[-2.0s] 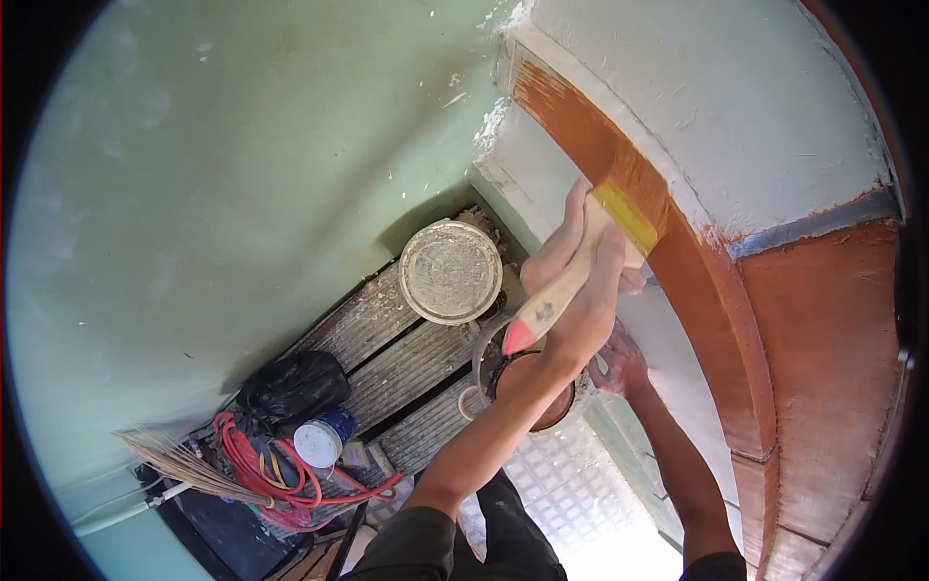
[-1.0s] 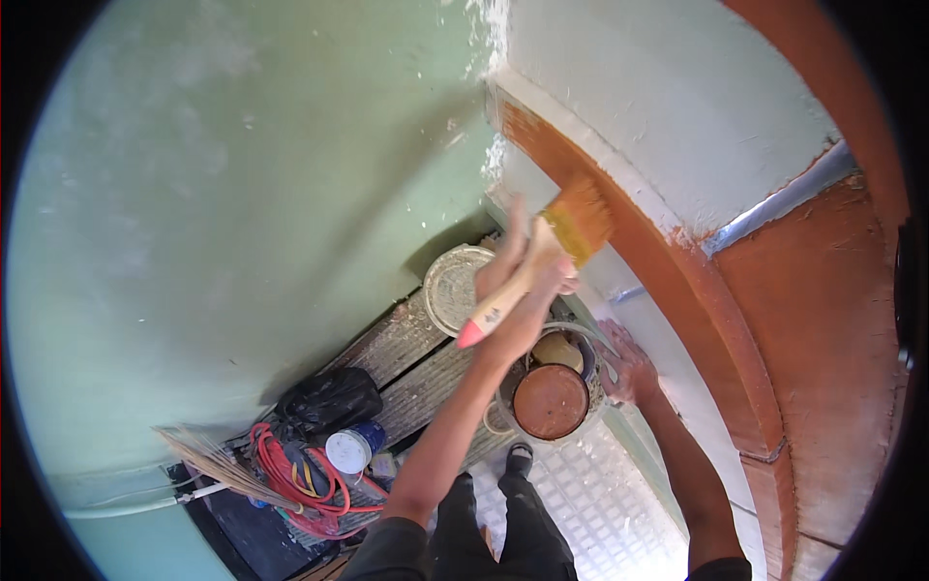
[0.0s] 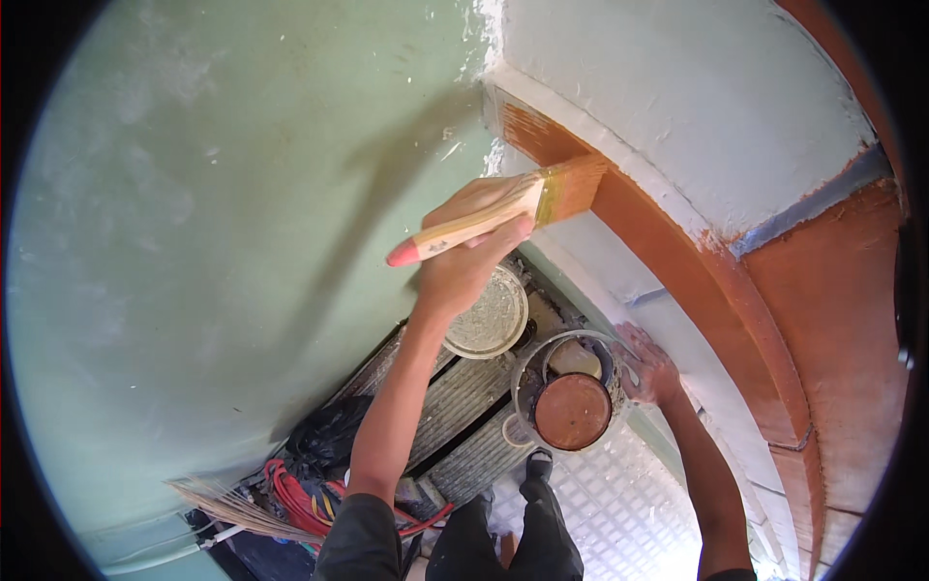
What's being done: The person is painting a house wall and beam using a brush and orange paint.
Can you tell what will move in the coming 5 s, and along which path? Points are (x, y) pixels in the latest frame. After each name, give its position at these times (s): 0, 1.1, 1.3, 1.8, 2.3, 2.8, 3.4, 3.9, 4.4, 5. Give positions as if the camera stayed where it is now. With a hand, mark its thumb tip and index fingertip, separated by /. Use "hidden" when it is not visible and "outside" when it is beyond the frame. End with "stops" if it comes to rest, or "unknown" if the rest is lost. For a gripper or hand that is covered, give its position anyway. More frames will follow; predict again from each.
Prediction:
wooden paintbrush with red tip: (501, 211) (542, 228) (489, 172) (492, 190) (514, 201) (464, 219) (532, 263) (505, 230) (463, 199) (523, 234)
left hand: (523, 219)/(518, 188) (559, 216)/(554, 204) (528, 180)/(520, 167) (511, 176)/(504, 168) (543, 205)/(535, 191) (483, 199)/(472, 194) (550, 242)/(515, 230) (535, 207)/(498, 194) (497, 177)/(463, 175) (558, 221)/(527, 205)

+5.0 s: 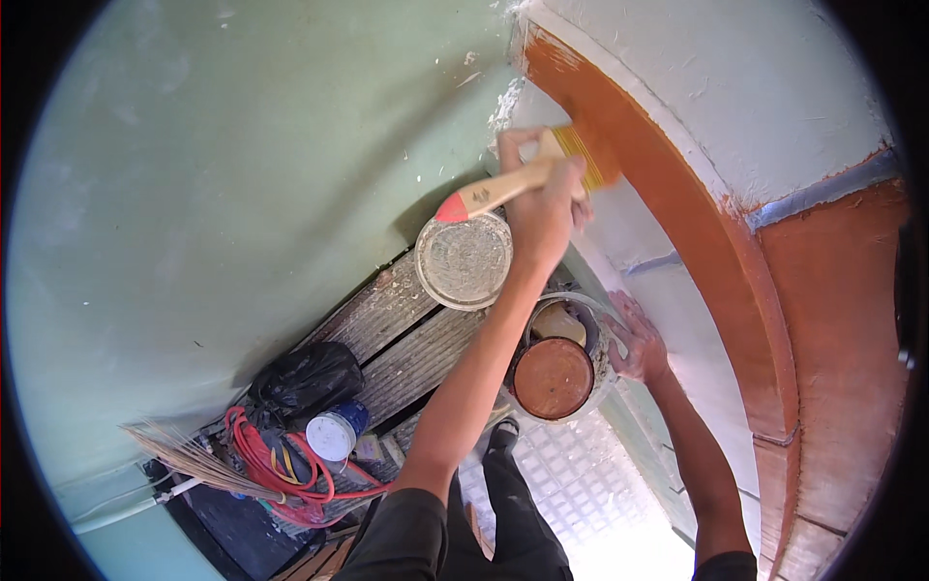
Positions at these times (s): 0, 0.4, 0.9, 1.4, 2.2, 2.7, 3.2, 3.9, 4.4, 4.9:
wooden paintbrush with red tip: (534, 173) (526, 150) (636, 319) (669, 336) (473, 97) (500, 126) (498, 150) (513, 136) stops
left hand: (574, 165)/(543, 145) (570, 154)/(558, 138) (637, 295)/(638, 286) (658, 304)/(658, 302) (506, 87)/(493, 91) (522, 105)/(475, 89) (525, 130)/(510, 106) (519, 127)/(518, 109) (525, 120)/(520, 102) (545, 121)/(541, 112)

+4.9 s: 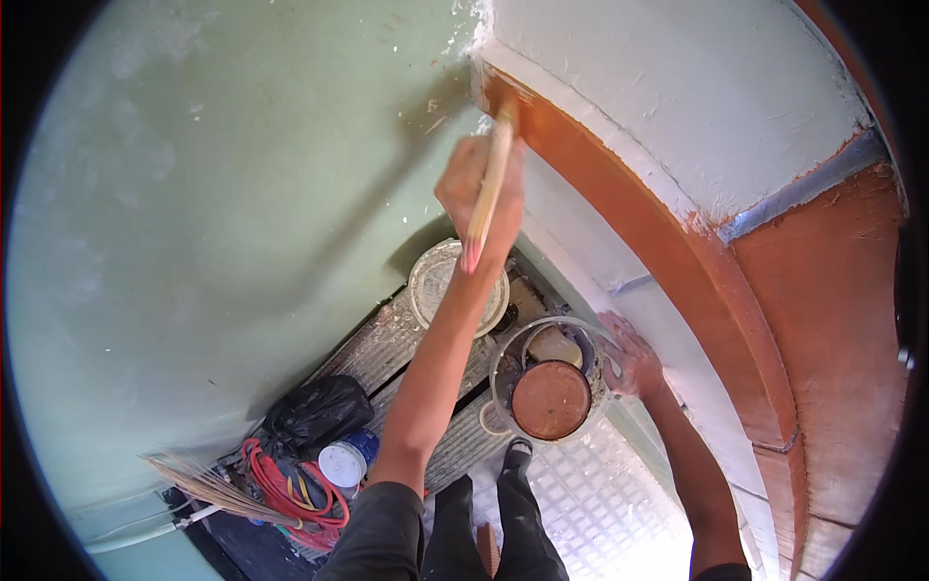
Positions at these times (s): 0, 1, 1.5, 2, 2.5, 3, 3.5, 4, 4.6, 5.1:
wooden paintbrush with red tip: (493, 171) (472, 155) (530, 189) (532, 244) (438, 469) outside outside outside outside outside
left hand: (521, 156)/(515, 148) (502, 136)/(493, 128) (533, 171)/(533, 147) (549, 233)/(545, 229) (458, 462)/(414, 434) outside outside outside outside outside
right hand: (611, 359)/(598, 340) (613, 361)/(600, 341) (615, 359)/(602, 340) (615, 360)/(604, 340) (607, 360)/(599, 338) (578, 360)/(570, 346) (565, 453)/(563, 449) outside outside outside

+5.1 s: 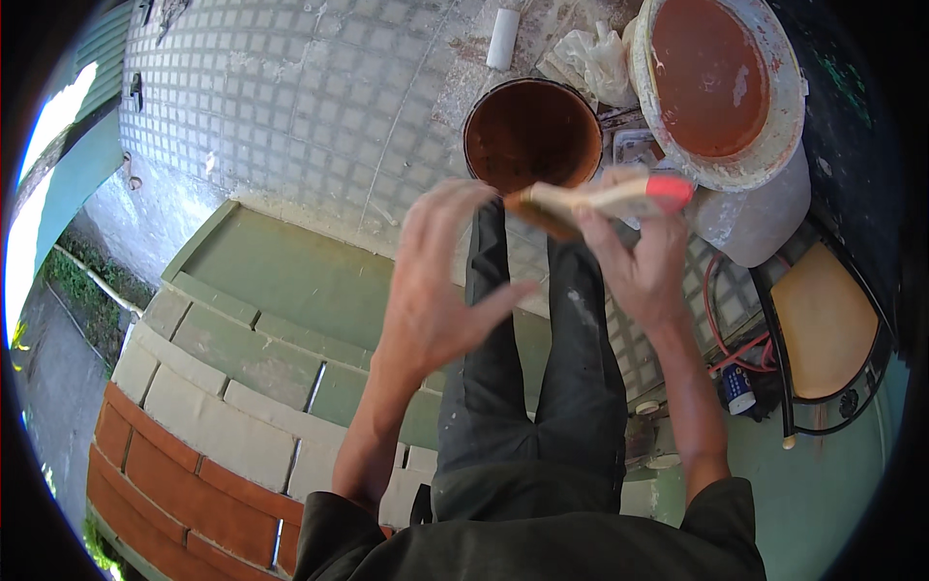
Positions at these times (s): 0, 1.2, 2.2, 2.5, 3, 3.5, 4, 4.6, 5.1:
wooden paintbrush with red tip: (588, 203) (524, 125) (530, 132) (533, 137) (529, 145) (569, 113) (810, 479) (664, 530) (660, 529)
left hand: (498, 264)/(479, 199) (450, 179)/(507, 170) (464, 190)/(520, 183) (466, 192)/(517, 180) (475, 188)/(510, 175) (468, 219)/(489, 202) (526, 352)/(547, 312) (651, 522)/(680, 525) (658, 521)/(664, 519)
right hand: (573, 212)/(585, 192) (516, 126)/(527, 122) (518, 117)/(545, 121) (516, 126)/(541, 135) (516, 138)/(543, 150) (565, 77)/(592, 112) (836, 467)/(830, 483) (663, 539)/(666, 534) (655, 537)/(654, 542)

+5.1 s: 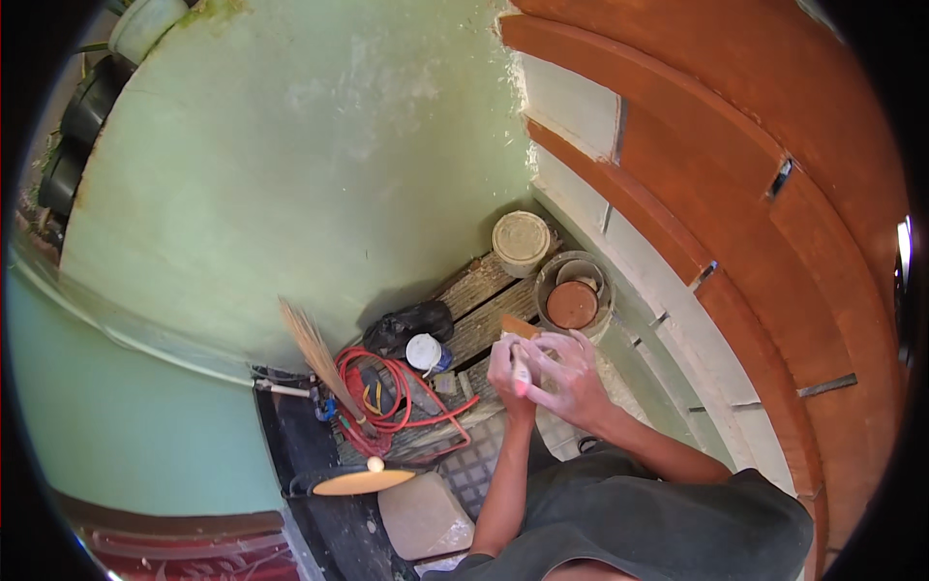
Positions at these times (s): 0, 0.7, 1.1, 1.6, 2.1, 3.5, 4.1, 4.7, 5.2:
wooden paintbrush with red tip: (520, 357) (486, 172) (516, 152) (507, 144) (531, 166) (497, 139) (522, 170) (530, 177) (504, 151)
left hand: (524, 344)/(514, 343) (499, 171)/(494, 167) (524, 151)/(518, 143) (515, 144)/(512, 138) (534, 163)/(530, 155) (506, 134)/(502, 131) (526, 167)/(521, 159) (536, 176)/(534, 168) (513, 147)/(508, 144)
right hand: (528, 388)/(527, 349) (604, 399)/(605, 388) (611, 400)/(608, 391) (597, 396)/(596, 387) (600, 402)/(601, 400) (600, 405)/(597, 397) (599, 400)/(596, 394) stops

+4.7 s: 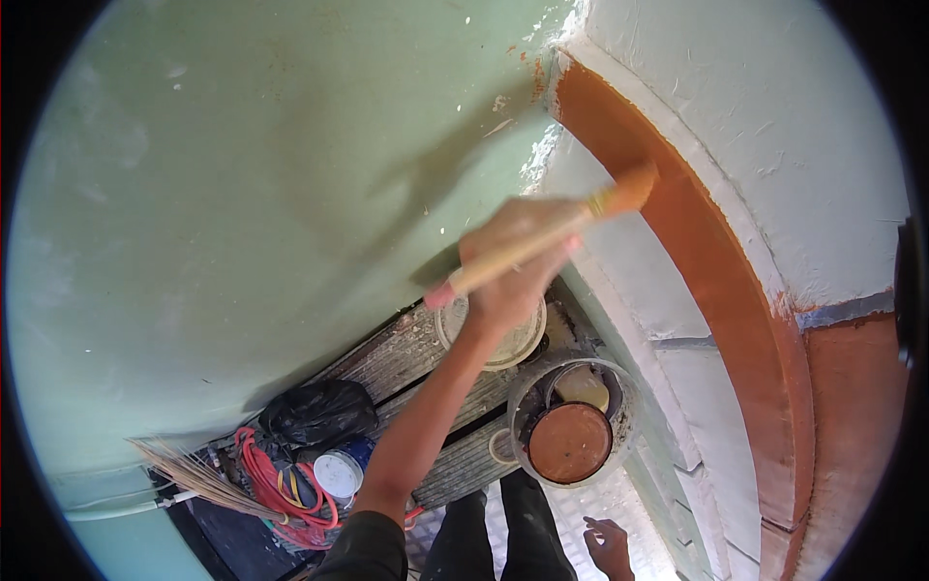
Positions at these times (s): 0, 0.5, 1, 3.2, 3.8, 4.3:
wooden paintbrush with red tip: (549, 234) (484, 148) (554, 156) (538, 189) (517, 158) (552, 162)
left hand: (567, 235)/(566, 211) (514, 141)/(500, 126) (553, 141)/(554, 114) (569, 208)/(574, 177) (538, 143)/(525, 121) (543, 145)/(537, 116)

